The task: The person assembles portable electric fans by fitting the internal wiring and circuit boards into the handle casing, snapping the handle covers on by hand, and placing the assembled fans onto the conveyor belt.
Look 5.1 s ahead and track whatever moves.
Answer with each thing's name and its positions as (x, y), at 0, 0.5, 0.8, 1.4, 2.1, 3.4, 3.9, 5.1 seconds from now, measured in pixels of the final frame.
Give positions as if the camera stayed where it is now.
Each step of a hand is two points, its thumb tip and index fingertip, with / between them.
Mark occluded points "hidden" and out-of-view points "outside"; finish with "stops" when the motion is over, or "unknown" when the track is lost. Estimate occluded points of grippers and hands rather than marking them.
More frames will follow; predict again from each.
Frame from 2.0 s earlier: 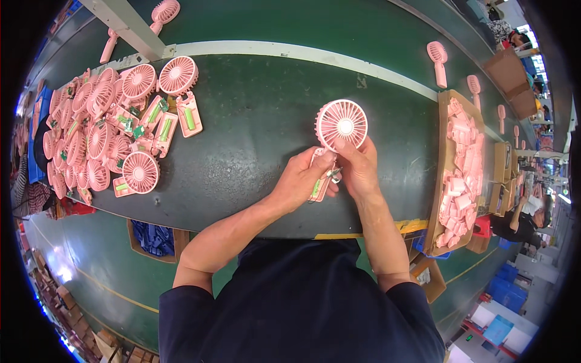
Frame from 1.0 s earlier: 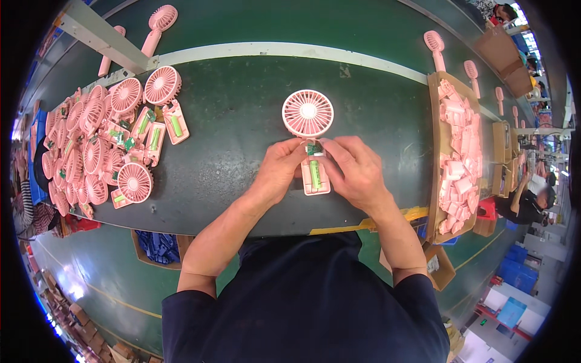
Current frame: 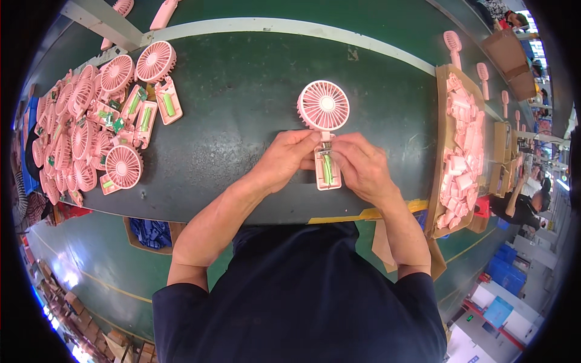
pink handheld fan: (325, 126) (326, 129) (326, 128) (320, 123) (314, 116) (306, 115) (301, 118) (310, 124)
left hand: (318, 132)/(333, 139) (320, 134)/(334, 140) (321, 134)/(334, 140) (319, 130)/(329, 134) (319, 130)/(329, 128) (311, 124)/(324, 122) (304, 129)/(316, 127) (312, 132)/(324, 133)
right hand: (335, 154)/(336, 148) (342, 151)/(340, 146) (340, 153)/(338, 145) (332, 137)/(325, 132) (329, 147)/(341, 129) (324, 140)/(325, 117) (315, 158)/(313, 143) (427, 136)/(434, 127)

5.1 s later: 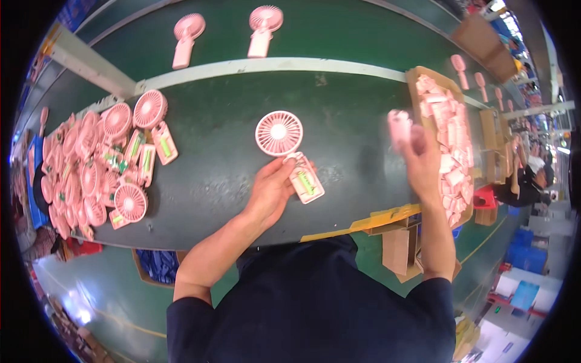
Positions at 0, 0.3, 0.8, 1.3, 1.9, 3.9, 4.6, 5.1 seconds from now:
pink handheld fan: (288, 152) (289, 154) (308, 152) (315, 152) (317, 151) (306, 147) (311, 149) (305, 139)
pink handle cover: (399, 129) (351, 166) (361, 165) (333, 171) (334, 169) (319, 181) (322, 180) (328, 167)
left hand: (290, 159)/(302, 158) (289, 159)/(302, 158) (282, 151)/(313, 152) (282, 151)/(319, 153) (289, 155)/(320, 155) (294, 157)/(313, 152) (301, 161)/(317, 156) (295, 154)/(305, 145)
right hand: (402, 141)/(407, 131) (347, 178)/(355, 156) (347, 174)/(358, 155) (318, 181)/(327, 161) (318, 182)/(323, 162) (307, 186)/(308, 190) (315, 170)/(308, 177) (314, 179)/(314, 172)

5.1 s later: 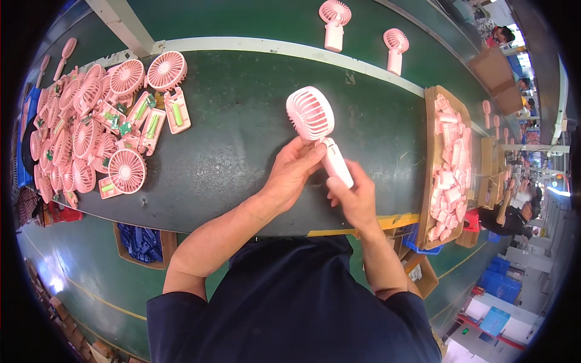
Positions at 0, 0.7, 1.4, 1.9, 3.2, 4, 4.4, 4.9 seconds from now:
pink handheld fan: (319, 132) (342, 78) (333, 20) stops
pink handle cover: (338, 164) (351, 105) (334, 35) stops
pink handheld fan: (172, 88) (172, 88) (172, 88) (172, 88) (172, 88) (182, 101) (261, 130) (265, 123)
left hand: (320, 145)/(329, 138) (313, 142)/(317, 135) (329, 152)/(334, 152) (324, 147)/(328, 146) (297, 157)/(299, 155) (192, 78)/(183, 59) (269, 136)/(265, 95) (265, 129)/(245, 83)
right hand: (334, 173)/(332, 167) (352, 102)/(346, 122) (329, 32)/(325, 36) (341, 114)/(338, 113) (315, 115)/(314, 113) (318, 114)/(317, 112) (321, 115)/(318, 113) (303, 128)/(306, 115)

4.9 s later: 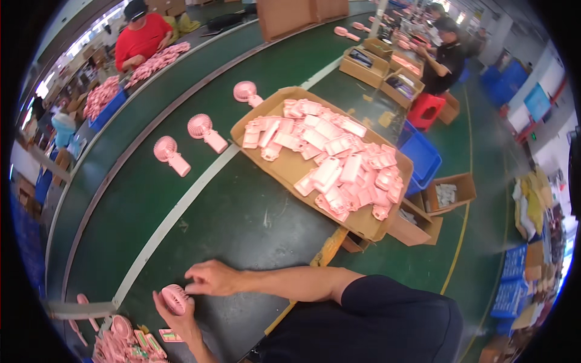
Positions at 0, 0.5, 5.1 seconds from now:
pink handheld fan: (174, 309) (188, 293) (202, 280)
left hand: (188, 301)/(155, 292) (200, 305)/(167, 291) outside
right hand: (192, 289)/(190, 277) (190, 277)/(184, 273) (200, 252)/(193, 255)

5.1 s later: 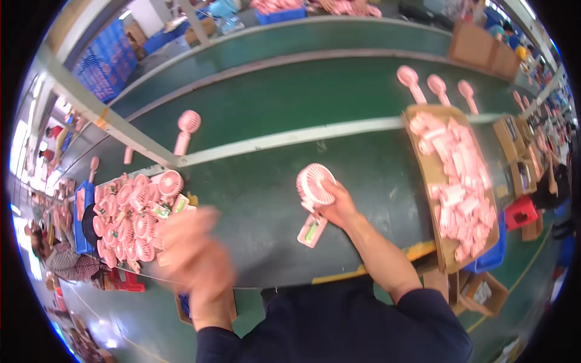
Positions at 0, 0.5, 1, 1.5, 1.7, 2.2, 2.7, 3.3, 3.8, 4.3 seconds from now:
pink handheld fan: (314, 200) (317, 199) (313, 223) (322, 227) (321, 228) (320, 238) (327, 232) (283, 220) (304, 229) (304, 225)
left hand: (207, 278)/(198, 258) (326, 232)/(316, 217) (288, 214)/(296, 211) (311, 234)/(322, 235) (316, 237)/(326, 243) (317, 246)/(329, 247) (329, 244)/(334, 246) (279, 222)/(296, 224) (305, 235)/(321, 235) (309, 235)/(320, 232)
right hand: (321, 178)/(307, 175) (329, 180)/(310, 177) (322, 232)/(312, 189) (320, 222)/(324, 192) (318, 224)/(320, 196) (316, 237)/(313, 204) (324, 228)/(315, 199) (326, 229)/(324, 212) (326, 231)/(321, 225) (329, 241)/(320, 237)

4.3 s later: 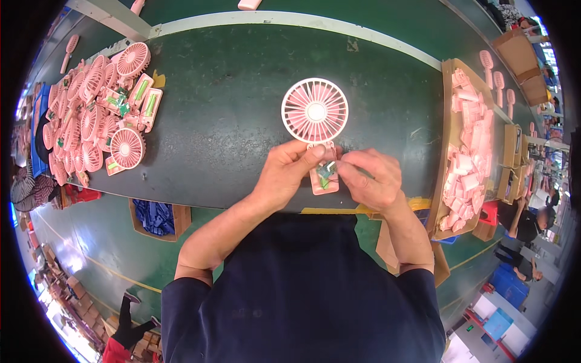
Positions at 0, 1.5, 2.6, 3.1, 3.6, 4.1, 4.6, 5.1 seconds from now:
pink handheld fan: (318, 135) (327, 145) (314, 137) (314, 140) (304, 137) (301, 126) (300, 131) (305, 130)
pink handle cover: hidden hidden hidden hidden hidden hidden (442, 153) (455, 146)
left hand: (321, 150)/(332, 149) (322, 150)/(338, 157) (315, 150)/(330, 150) (315, 154)/(327, 150) (304, 146)/(316, 143) (304, 136)/(314, 139) (303, 139)/(315, 140) (309, 137)/(323, 139)
right hand: (344, 166)/(342, 159) (344, 167)/(342, 161) (326, 165)/(330, 160) (328, 158)/(330, 144) (318, 153)/(318, 143) (394, 143)/(398, 137) (456, 149)/(463, 153) (452, 150)/(461, 134)

